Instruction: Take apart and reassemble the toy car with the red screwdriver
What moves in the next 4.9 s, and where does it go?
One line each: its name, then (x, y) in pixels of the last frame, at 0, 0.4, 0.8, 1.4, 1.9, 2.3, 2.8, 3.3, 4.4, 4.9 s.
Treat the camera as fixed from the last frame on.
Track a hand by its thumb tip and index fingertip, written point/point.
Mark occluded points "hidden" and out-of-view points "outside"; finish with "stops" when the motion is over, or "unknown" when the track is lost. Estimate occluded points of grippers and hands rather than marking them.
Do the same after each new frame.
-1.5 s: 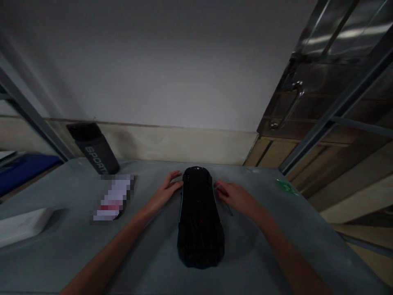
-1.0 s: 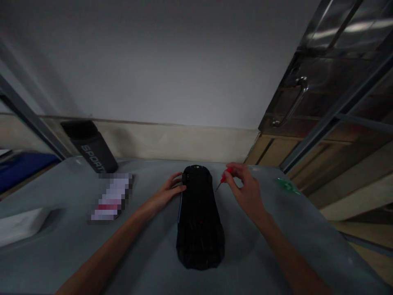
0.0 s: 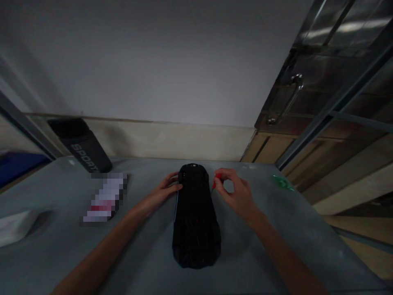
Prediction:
right hand: (217, 179)/(214, 174) (216, 181)/(212, 177) (211, 181)/(206, 177) stops

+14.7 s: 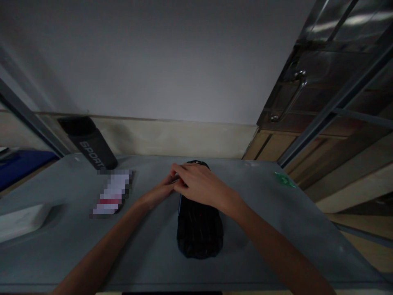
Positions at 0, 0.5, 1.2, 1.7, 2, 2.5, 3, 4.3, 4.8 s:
red screwdriver: hidden (190, 172) (221, 184) (217, 183) (217, 183) (217, 183) (217, 183) hidden hidden
black toy car chassis: (200, 211) (200, 211) (200, 211) (199, 212) (199, 212) (199, 214) (198, 224) (240, 209) (240, 209)
right hand: (175, 180)/(173, 177) (187, 177)/(185, 178) (219, 181)/(218, 178) (196, 157)/(192, 163) (199, 155)/(194, 162) (197, 155)/(192, 162) (173, 208)/(165, 182) (243, 192)/(233, 186) (234, 189)/(229, 187)

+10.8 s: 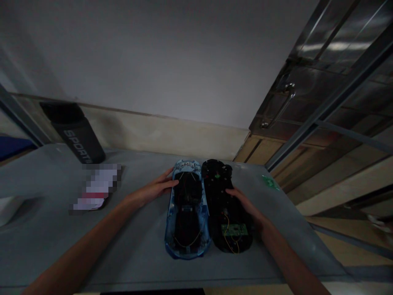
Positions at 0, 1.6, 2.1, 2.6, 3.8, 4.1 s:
black toy car chassis: hidden (224, 205) (224, 205) (242, 205) (208, 203) (191, 216)

